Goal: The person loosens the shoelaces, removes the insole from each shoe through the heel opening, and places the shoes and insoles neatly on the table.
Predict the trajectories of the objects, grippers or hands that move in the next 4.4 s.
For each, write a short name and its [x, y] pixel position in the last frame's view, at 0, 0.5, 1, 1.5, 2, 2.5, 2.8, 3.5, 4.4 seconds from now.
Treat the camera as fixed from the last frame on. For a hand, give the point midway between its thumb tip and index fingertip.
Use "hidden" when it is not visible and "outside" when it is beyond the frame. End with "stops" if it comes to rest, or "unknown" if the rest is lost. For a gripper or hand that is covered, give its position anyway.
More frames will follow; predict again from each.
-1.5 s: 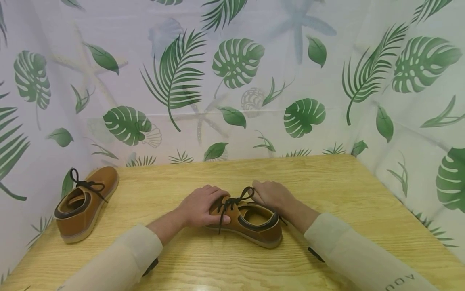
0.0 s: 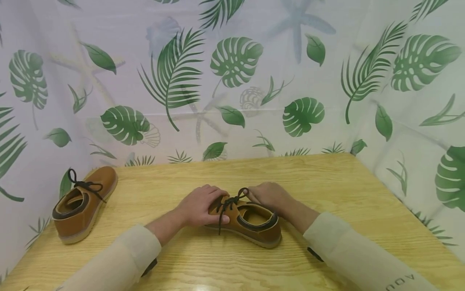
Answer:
right hand: [256, 192] [258, 191] [261, 191] [261, 192] [261, 193] [262, 195] stops

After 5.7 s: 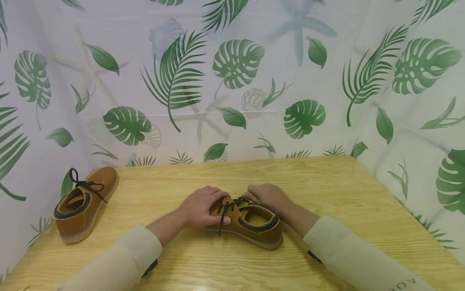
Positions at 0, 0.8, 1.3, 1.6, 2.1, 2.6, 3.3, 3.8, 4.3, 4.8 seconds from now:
black shoelace: [237, 202] [237, 202] [237, 201] [237, 202] [237, 201] [239, 202] [235, 205] [235, 205] [230, 209] [231, 210]
right hand: [255, 193] [259, 193] [261, 193] [262, 194] [264, 197] [267, 198] [253, 182] [241, 186] [240, 201] [242, 199]

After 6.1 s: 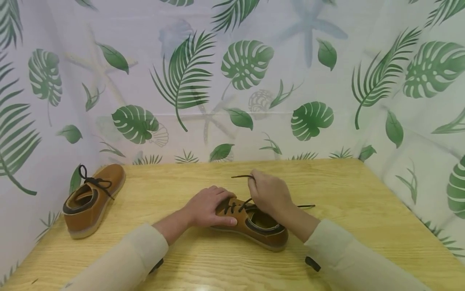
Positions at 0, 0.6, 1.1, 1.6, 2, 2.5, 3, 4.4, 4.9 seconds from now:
right hand: [258, 179] [269, 178] [282, 179] [297, 183] [277, 180] [249, 186] [248, 201] [248, 197] [240, 197]

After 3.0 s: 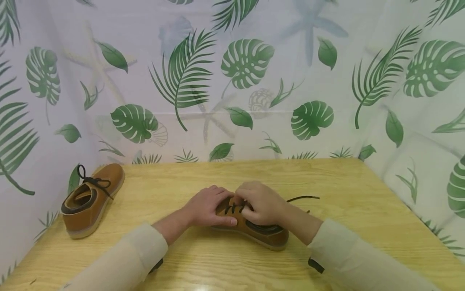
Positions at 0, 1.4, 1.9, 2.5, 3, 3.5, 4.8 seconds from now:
black shoelace: [240, 206] [241, 205] [241, 205] [242, 202] [244, 202] [247, 202] [268, 190]
right hand: [248, 201] [249, 196] [241, 196] [248, 196] [246, 194] [254, 187] [293, 172]

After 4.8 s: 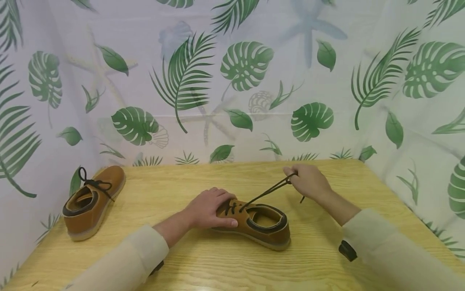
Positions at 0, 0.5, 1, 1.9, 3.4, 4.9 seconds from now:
black shoelace: [267, 192] [268, 192] [250, 203] stops
right hand: [293, 173] [315, 170] [317, 178] [280, 177] [263, 219] [265, 217]

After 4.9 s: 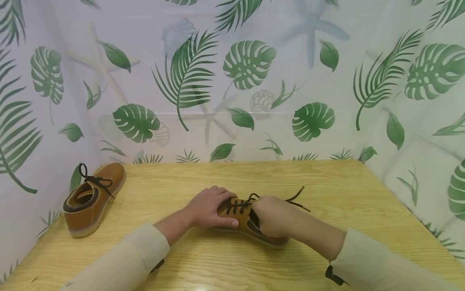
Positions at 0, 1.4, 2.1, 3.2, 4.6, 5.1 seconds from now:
right hand: [266, 215] [272, 197] [276, 215] [283, 210] [285, 216] [280, 218]

